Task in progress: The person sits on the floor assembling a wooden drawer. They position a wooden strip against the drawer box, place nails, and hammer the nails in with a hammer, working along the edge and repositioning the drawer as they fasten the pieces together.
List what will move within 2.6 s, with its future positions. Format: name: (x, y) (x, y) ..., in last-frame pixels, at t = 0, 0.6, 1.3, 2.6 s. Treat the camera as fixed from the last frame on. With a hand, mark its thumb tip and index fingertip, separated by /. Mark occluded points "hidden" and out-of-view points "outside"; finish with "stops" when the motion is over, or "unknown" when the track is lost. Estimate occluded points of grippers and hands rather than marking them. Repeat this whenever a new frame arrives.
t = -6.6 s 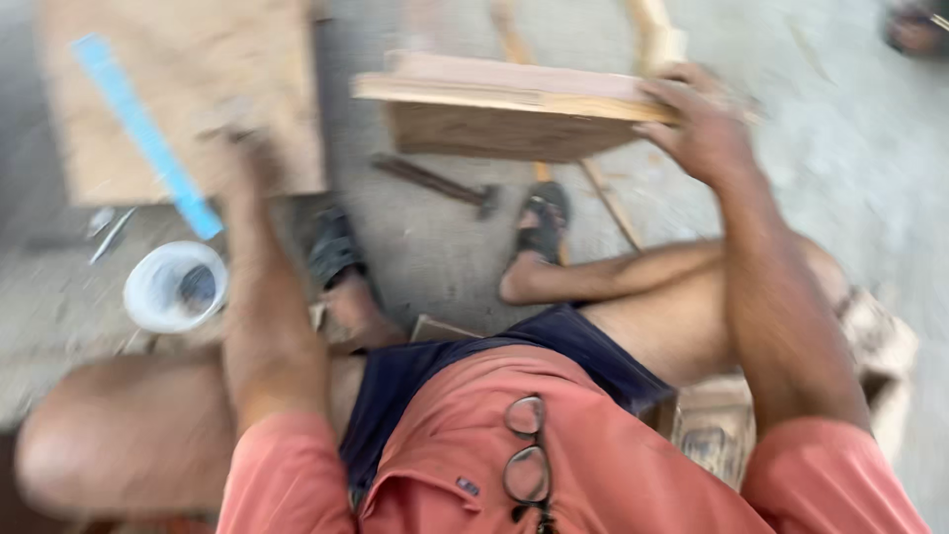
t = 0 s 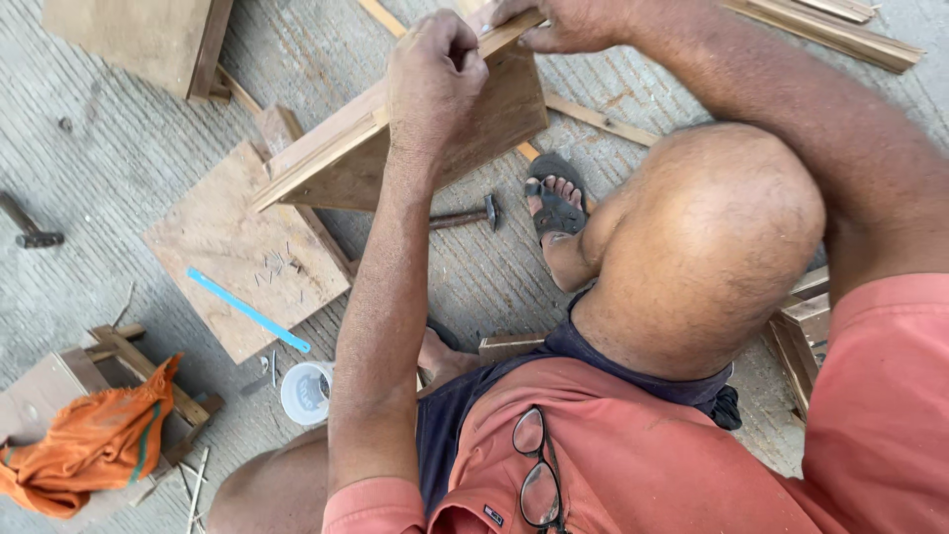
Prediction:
wooden drawer box: (452, 136) (449, 122) (451, 123) (395, 145)
long pale wooden strip: (378, 122) (366, 122) (385, 110) (436, 76)
left hand: (470, 55)/(467, 52) (476, 33)/(473, 27) (489, 23)/(487, 12) (517, 128)/(518, 95)
right hand: (507, 50)/(484, 22) (508, 47)/(488, 12) (516, 43)/(492, 10) (529, 15)/(531, 6)

